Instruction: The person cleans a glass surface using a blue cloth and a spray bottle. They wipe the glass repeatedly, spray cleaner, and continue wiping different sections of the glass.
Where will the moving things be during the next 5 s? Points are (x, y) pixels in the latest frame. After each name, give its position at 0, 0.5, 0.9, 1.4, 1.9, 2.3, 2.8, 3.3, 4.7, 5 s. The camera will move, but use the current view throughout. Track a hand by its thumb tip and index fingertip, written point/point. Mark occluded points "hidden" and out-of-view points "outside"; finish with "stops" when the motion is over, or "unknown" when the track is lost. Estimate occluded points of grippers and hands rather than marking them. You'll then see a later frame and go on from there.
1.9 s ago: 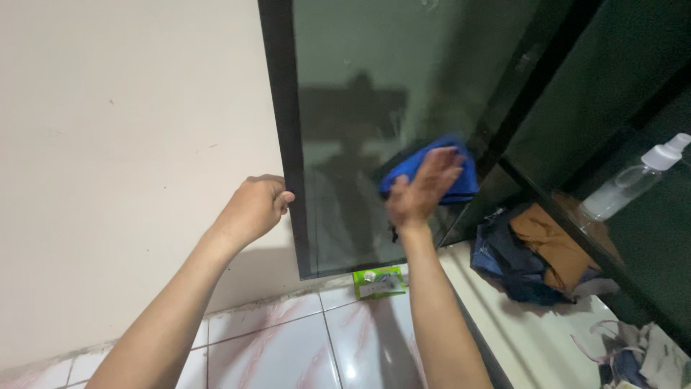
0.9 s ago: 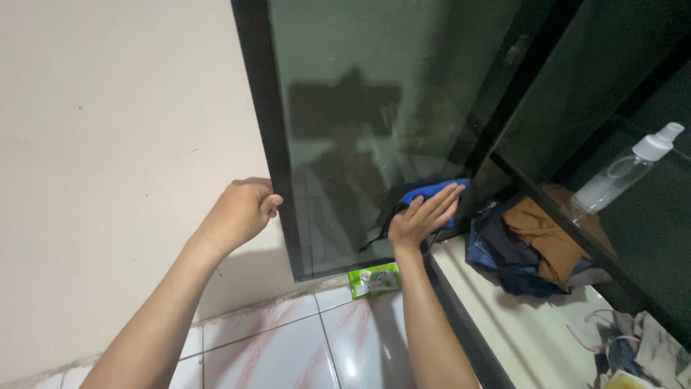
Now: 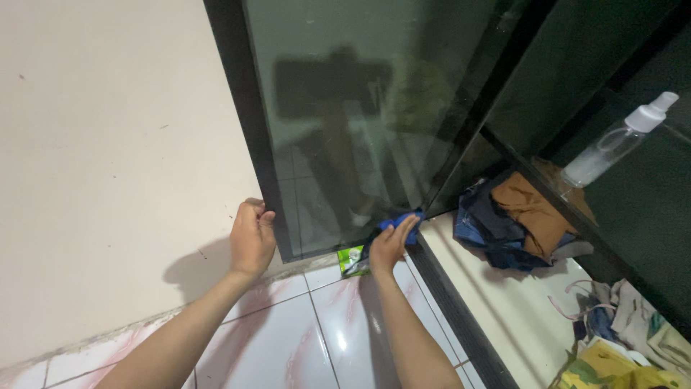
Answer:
blue cleaning cloth: (402, 227) (374, 247) (350, 260) (370, 249) (360, 246) (332, 245) (397, 228) (324, 232) (302, 243) (319, 162)
left hand: (272, 210)/(262, 210) (266, 215)/(264, 212) (262, 216)/(261, 216) (265, 218)/(260, 217) (263, 218)/(258, 217) (263, 218)/(259, 217) (263, 218)/(258, 218) (264, 220)/(261, 220) (257, 214)/(264, 217) (219, 179)/(244, 177)
right hand: (391, 226)/(413, 216) (373, 246)/(391, 236) (353, 257)/(361, 246) (367, 249)/(375, 240) (350, 257)/(350, 241) (326, 253)/(325, 239) (395, 232)/(410, 217) (314, 247)/(303, 228) (290, 258)/(273, 252) (282, 179)/(287, 178)

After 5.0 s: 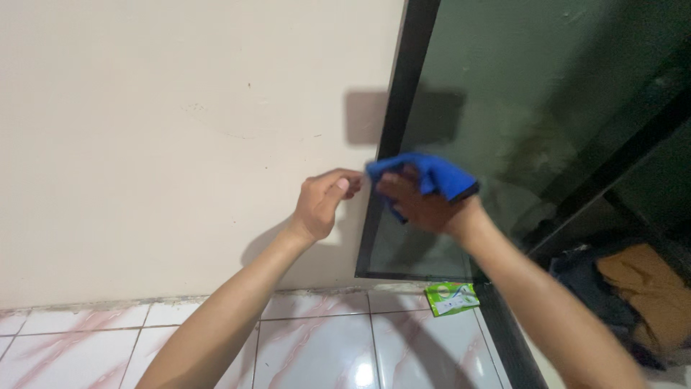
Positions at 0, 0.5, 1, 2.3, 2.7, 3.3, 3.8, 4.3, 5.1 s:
blue cleaning cloth: (423, 178) (391, 245) (451, 143) (632, 102) outside outside outside (385, 147) outside
left hand: (345, 178)/(359, 180) (362, 188)/(363, 168) (359, 163)/(362, 159) (360, 136)/(366, 91) (368, 109)/(378, 91) (365, 112)/(370, 96) (365, 112)/(378, 94) (315, 27)/outside (353, 22)/outside
right hand: (386, 187)/(389, 187) (380, 260)/(368, 246) (418, 176)/(408, 147) (569, 106)/(641, 66) (451, 6)/outside (412, 27)/outside (404, 35)/outside (358, 174)/(339, 140) (394, 41)/outside

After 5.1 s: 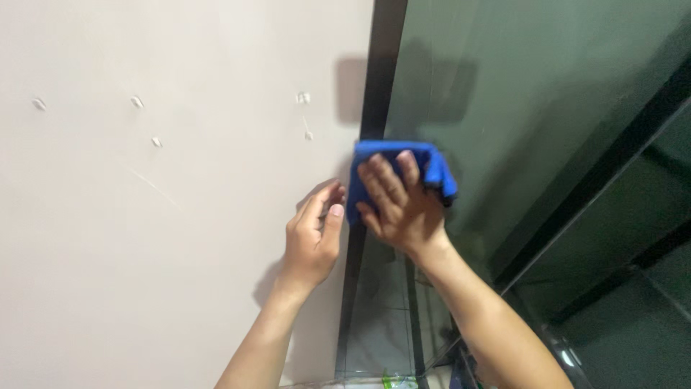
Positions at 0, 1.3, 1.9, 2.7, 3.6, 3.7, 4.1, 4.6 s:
blue cleaning cloth: (399, 175) (471, 155) (439, 196) (466, 105) (488, 172) (468, 127) (602, 21) (442, 205)
left hand: (334, 205)/(334, 182) (353, 201)/(340, 184) (371, 193)/(370, 135) (374, 203)/(373, 137) (359, 185)/(371, 141) (361, 169)/(370, 128) (379, 115)/(394, 45) (391, 129)/(397, 53)
right hand: (361, 202)/(363, 168) (410, 186)/(425, 142) (396, 212)/(415, 173) (403, 143)/(423, 89) (446, 184)/(491, 147) (417, 151)/(448, 98) (543, 40)/outside (400, 221)/(419, 184)

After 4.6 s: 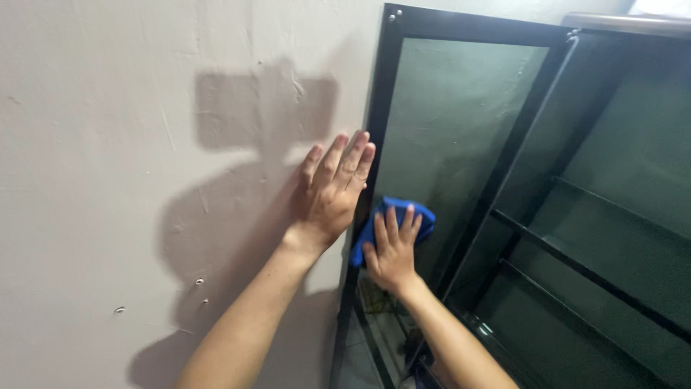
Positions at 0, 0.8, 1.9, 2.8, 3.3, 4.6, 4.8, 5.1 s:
blue cleaning cloth: (393, 226) (428, 163) (416, 239) (433, 170) (426, 197) (482, 178) (438, 142) (396, 244)
left hand: (366, 183)/(371, 144) (363, 195)/(378, 164) (369, 202)/(383, 169) (358, 193)/(365, 177) (356, 187)/(352, 166) (359, 182)/(367, 169) (355, 190)/(365, 170) (353, 231)/(359, 206)
right hand: (366, 243)/(377, 215) (400, 175)/(425, 142) (403, 241)/(430, 222) (412, 179)/(438, 150) (405, 208)/(431, 180) (468, 177)/(495, 157) (406, 155)/(437, 119) (360, 266)/(379, 237)

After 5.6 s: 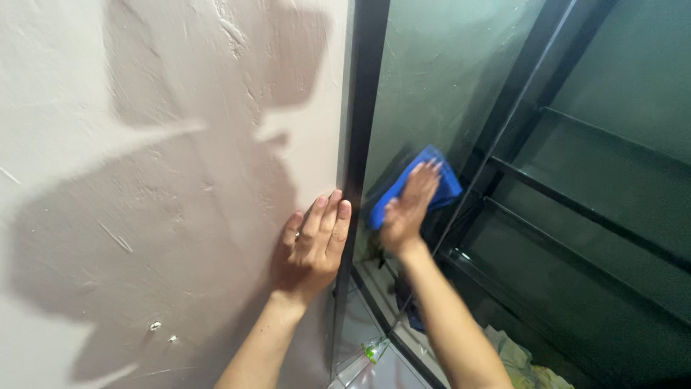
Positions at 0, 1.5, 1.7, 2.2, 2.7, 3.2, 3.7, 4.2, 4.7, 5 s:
blue cleaning cloth: (417, 187) (435, 241) (419, 263) (386, 238) (365, 280) (360, 317) (421, 224) (407, 265) (421, 254) (365, 319)
left hand: (340, 226)/(344, 200) (349, 227)/(343, 207) (352, 229)/(345, 208) (323, 280)/(330, 252) (318, 289)/(324, 260) (317, 291)/(322, 261) (321, 296)/(325, 270) (332, 297)/(330, 274) (330, 295)/(327, 272) (329, 285)/(331, 269)
right hand: (392, 205)/(419, 171) (435, 245)/(451, 232) (423, 263)/(438, 253) (368, 252)/(398, 227) (360, 286)/(382, 269) (365, 314)/(380, 306) (418, 229)/(438, 211) (404, 268)/(420, 258) (426, 253)/(435, 243) (394, 300)/(372, 293)

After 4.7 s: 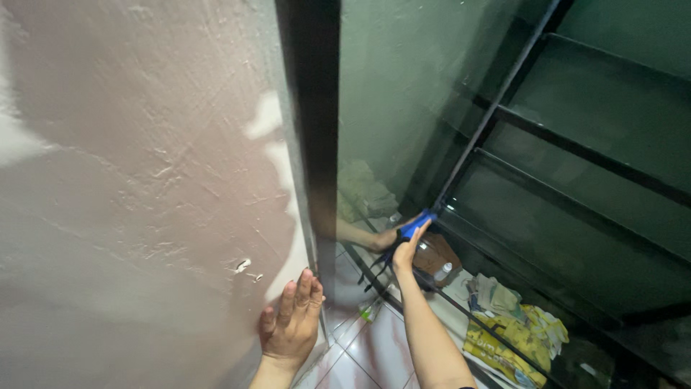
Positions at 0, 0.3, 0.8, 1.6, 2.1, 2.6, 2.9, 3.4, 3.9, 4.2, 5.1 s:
blue cleaning cloth: (416, 226) (361, 294) (359, 259) (332, 266) (335, 250) (338, 292) (328, 238) (315, 140) (475, 65) (454, 129) (461, 131)
left hand: (320, 296)/(314, 274) (318, 288)/(318, 272) (311, 309)/(313, 278) (266, 334)/(264, 319) (260, 339)/(263, 313) (269, 350)/(270, 319) (276, 345)/(256, 304) (287, 295)/(246, 249) (302, 271)/(256, 249) (313, 267)/(258, 249) (310, 273)/(262, 246)
right hand: (420, 226)/(429, 213) (389, 274)/(366, 266) (344, 273)/(372, 245) (310, 282)/(340, 256) (307, 262)/(329, 247) (313, 303)/(334, 292) (298, 254)/(307, 239) (262, 187)/(265, 117) (461, 65)/(515, 16) (446, 134)/(484, 104) (444, 129)/(488, 98)

